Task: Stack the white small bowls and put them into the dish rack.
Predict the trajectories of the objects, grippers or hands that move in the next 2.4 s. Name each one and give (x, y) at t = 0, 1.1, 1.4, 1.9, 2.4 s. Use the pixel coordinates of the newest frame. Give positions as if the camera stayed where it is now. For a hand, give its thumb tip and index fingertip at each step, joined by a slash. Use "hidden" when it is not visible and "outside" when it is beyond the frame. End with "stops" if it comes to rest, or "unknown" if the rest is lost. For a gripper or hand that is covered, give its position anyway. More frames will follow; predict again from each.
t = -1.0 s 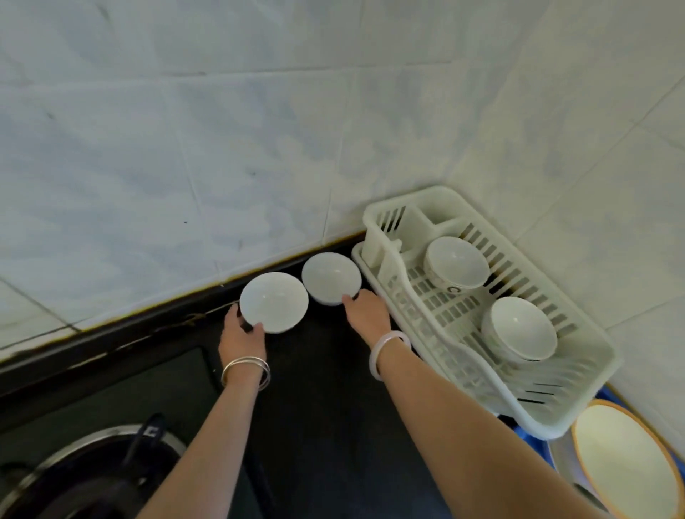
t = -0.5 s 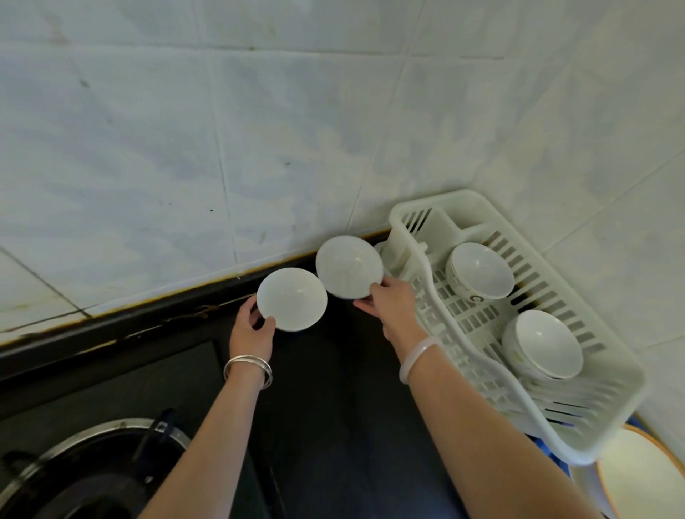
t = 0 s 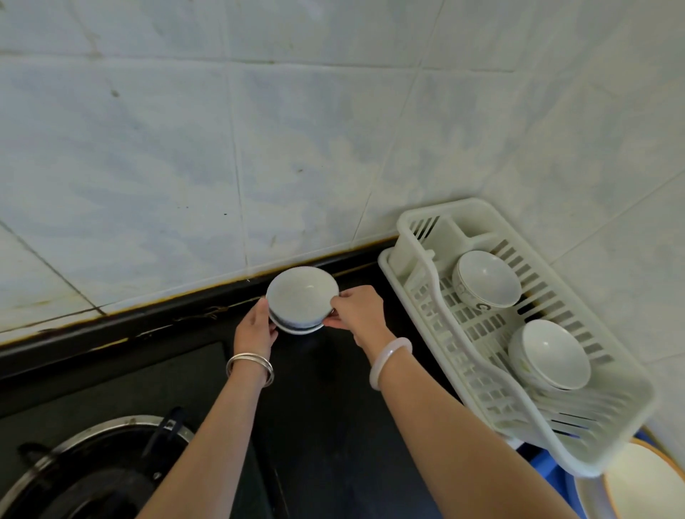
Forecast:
small white bowl: (299, 314) (455, 283) (504, 319) (491, 337) (484, 337)
small white bowl: (302, 295) (458, 272) (508, 311) (494, 330) (487, 330)
left hand: (265, 300)/(267, 296) (423, 274)/(422, 251) (473, 301)/(480, 286) (462, 312)/(471, 307) (472, 301)/(461, 302)
right hand: (330, 305)/(329, 301) (482, 303)/(482, 283) (521, 345)/(522, 336) (499, 360)/(501, 357) (514, 354)/(504, 361)

